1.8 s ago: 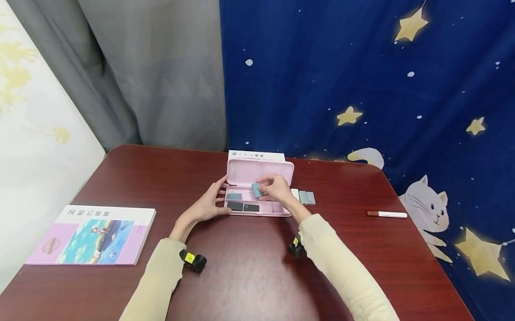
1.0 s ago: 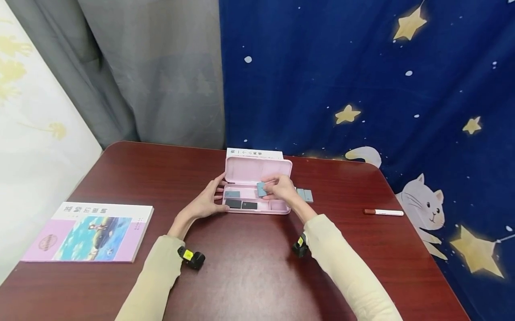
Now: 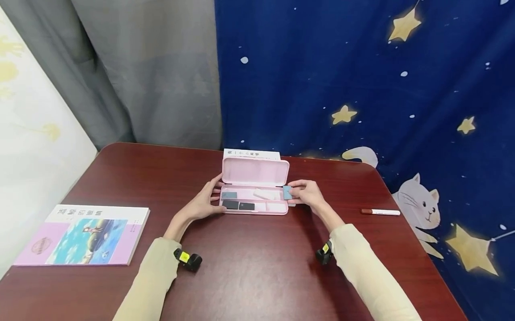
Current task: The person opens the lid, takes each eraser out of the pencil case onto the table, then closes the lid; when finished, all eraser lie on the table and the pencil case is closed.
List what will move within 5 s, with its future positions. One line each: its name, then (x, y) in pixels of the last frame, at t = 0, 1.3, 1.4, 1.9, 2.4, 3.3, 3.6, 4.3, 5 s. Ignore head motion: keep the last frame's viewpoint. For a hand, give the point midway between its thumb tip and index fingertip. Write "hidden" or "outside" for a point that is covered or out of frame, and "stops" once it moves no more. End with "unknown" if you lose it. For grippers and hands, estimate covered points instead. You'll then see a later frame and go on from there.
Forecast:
blue eraser: (287, 193) (314, 193) stops
right hand: (284, 189) (313, 190) (314, 190) (312, 191) (312, 191) (311, 192) (312, 191) (287, 187) (262, 189)

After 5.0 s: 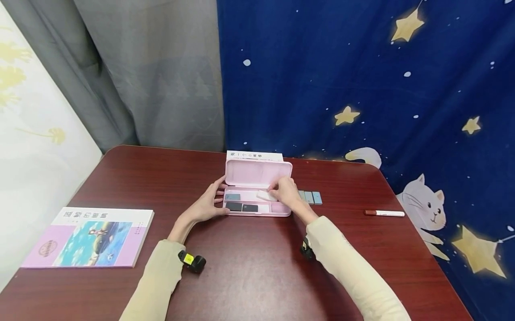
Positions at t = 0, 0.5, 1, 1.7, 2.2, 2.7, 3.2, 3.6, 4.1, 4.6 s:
white eraser: (265, 195) (264, 195) (263, 197) (270, 189) (276, 191) (284, 192) (298, 193) (309, 195) (323, 195) (325, 198)
right hand: (265, 191) (261, 195) (261, 194) (265, 184) (271, 185) (280, 186) (295, 187) (306, 189) (322, 189) (324, 192)

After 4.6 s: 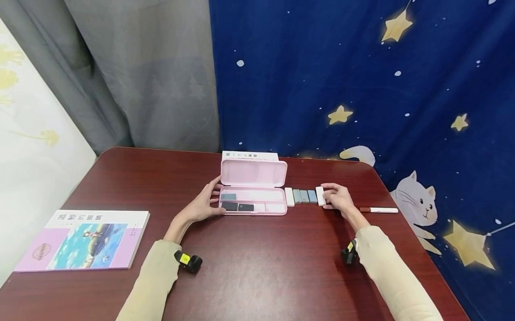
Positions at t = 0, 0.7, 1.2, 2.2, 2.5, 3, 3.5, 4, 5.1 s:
black eraser: (246, 208) (246, 208) (246, 208) (246, 208) (246, 208) (243, 207) (243, 207) (247, 205) (259, 201)
right hand: (319, 191) (319, 192) (320, 191) (244, 201) (239, 204) (236, 206) (237, 206) (241, 203) (255, 196)

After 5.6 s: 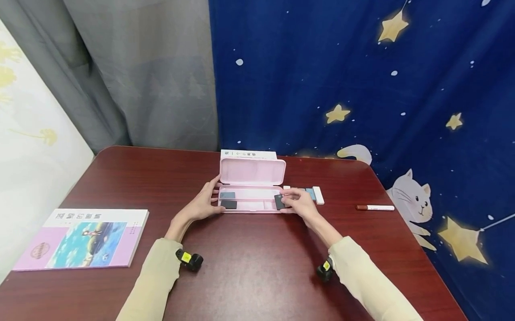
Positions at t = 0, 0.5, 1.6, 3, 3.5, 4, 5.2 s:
black eraser: (279, 202) (292, 208) (291, 211) hidden (291, 212) stops
black eraser: (229, 204) (229, 204) (229, 204) (229, 204) (229, 204) (225, 204) (241, 199)
right hand: (277, 197) (291, 204) (288, 208) (270, 198) (230, 197) (221, 203) (235, 194)

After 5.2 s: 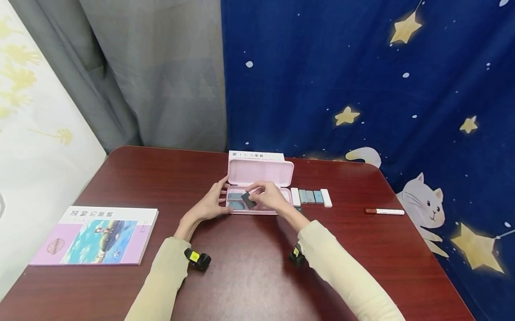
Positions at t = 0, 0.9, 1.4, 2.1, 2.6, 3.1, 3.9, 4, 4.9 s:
black eraser: (249, 200) (278, 201) (298, 206) (309, 214) stops
right hand: (243, 195) (275, 197) (295, 202) (306, 210) (305, 210) (306, 210) (307, 205) (304, 202) (247, 194)

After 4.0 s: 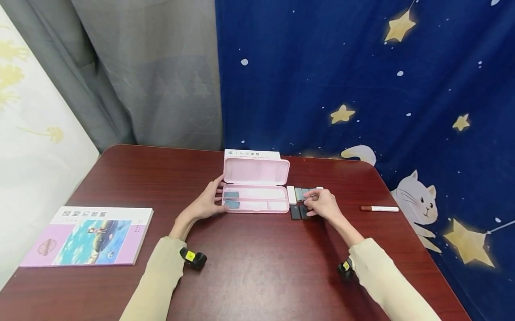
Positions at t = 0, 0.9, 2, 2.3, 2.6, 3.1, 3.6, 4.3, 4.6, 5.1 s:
blue eraser: (233, 204) (233, 204) (233, 204) (227, 203) (231, 203) (240, 197) (250, 197) (267, 201) (280, 202) (306, 205)
right hand: (300, 200) (243, 193) (226, 202) (222, 202) (224, 198) (234, 191) (244, 193) (263, 196) (277, 197) (303, 201)

